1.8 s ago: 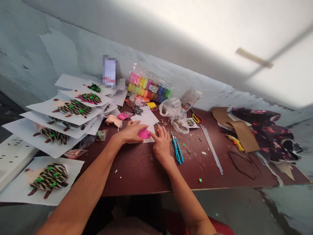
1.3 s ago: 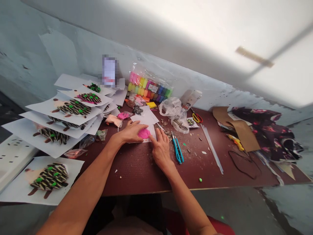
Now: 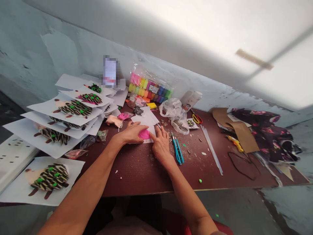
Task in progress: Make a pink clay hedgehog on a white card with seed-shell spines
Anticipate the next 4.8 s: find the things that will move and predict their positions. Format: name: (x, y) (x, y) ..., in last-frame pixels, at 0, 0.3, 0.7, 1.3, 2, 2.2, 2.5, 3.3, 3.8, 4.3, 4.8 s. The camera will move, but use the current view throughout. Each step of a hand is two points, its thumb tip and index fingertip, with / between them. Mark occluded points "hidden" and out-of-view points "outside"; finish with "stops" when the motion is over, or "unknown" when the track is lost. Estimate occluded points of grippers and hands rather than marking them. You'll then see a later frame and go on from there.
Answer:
right hand: (155, 140)/(148, 133) (154, 138)/(148, 130) (153, 137)/(146, 130) (154, 141)/(147, 133) (153, 145)/(147, 134) (154, 144)/(147, 133) (157, 140)/(149, 131) (156, 148)/(149, 136) (154, 149)/(145, 138) (153, 145)/(145, 135) (150, 142)/(143, 133)

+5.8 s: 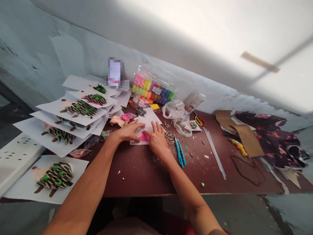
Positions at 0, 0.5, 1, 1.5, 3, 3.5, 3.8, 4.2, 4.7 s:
right hand: (148, 135)/(143, 131) (152, 136)/(146, 129) (153, 139)/(145, 132) (149, 138)/(142, 134) (150, 139)/(141, 133) (150, 137)/(142, 132) (151, 139)/(144, 131) (158, 138)/(154, 131) (148, 142)/(147, 135)

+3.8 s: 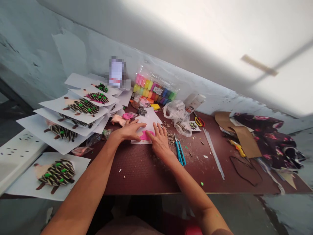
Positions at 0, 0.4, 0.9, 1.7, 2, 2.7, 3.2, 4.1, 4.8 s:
right hand: (152, 139)/(145, 131) (158, 138)/(155, 131) (149, 141)/(148, 135) (146, 140)/(146, 133) (146, 141)/(146, 134) (144, 142)/(143, 133) (140, 145)/(138, 137) (146, 143)/(146, 134) (146, 139)/(148, 131)

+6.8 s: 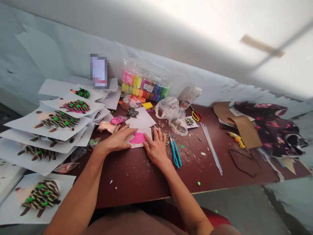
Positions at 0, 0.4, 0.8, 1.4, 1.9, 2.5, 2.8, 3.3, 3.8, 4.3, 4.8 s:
right hand: (144, 142)/(144, 134) (148, 143)/(148, 136) (141, 148)/(142, 138) (140, 146)/(141, 138) (138, 146)/(139, 138) (137, 149)/(139, 140) (136, 149)/(137, 140) (135, 147)/(136, 139) (134, 144)/(137, 136) (138, 142)/(141, 133) (137, 148)/(138, 139)

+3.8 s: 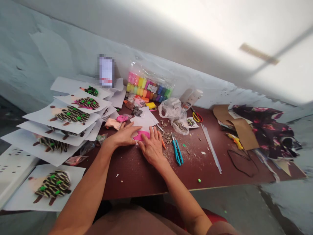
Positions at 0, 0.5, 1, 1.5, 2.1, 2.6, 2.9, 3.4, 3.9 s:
left hand: (134, 141)/(141, 128) (136, 140)/(140, 126) (135, 140)/(141, 127) (135, 140)/(141, 126) (135, 140)/(141, 126) (137, 139)/(141, 127) (136, 139)/(140, 127) (136, 134)/(141, 124) (123, 120)/(127, 111)
right hand: (138, 141)/(141, 134) (142, 139)/(145, 131) (141, 145)/(142, 136) (145, 145)/(146, 137) (144, 141)/(145, 134) (138, 144)/(137, 137) (138, 145)/(137, 138) (137, 142)/(136, 137) (139, 137)/(137, 132)

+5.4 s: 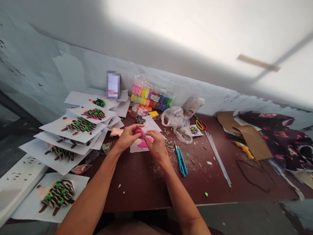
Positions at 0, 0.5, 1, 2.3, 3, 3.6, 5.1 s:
lump of pink clay in wrapper: (140, 133) (140, 133) (139, 133) (128, 127) stops
left hand: (144, 134)/(145, 126) (145, 136)/(145, 128) (145, 134)/(144, 129) (141, 142)/(146, 132) (142, 148)/(148, 136) stops
right hand: (144, 135)/(142, 135) (145, 136)/(142, 135) (145, 136)/(144, 137) (149, 147)/(148, 145) (151, 151)/(150, 146) (149, 151)/(147, 145) (149, 149)/(150, 142)

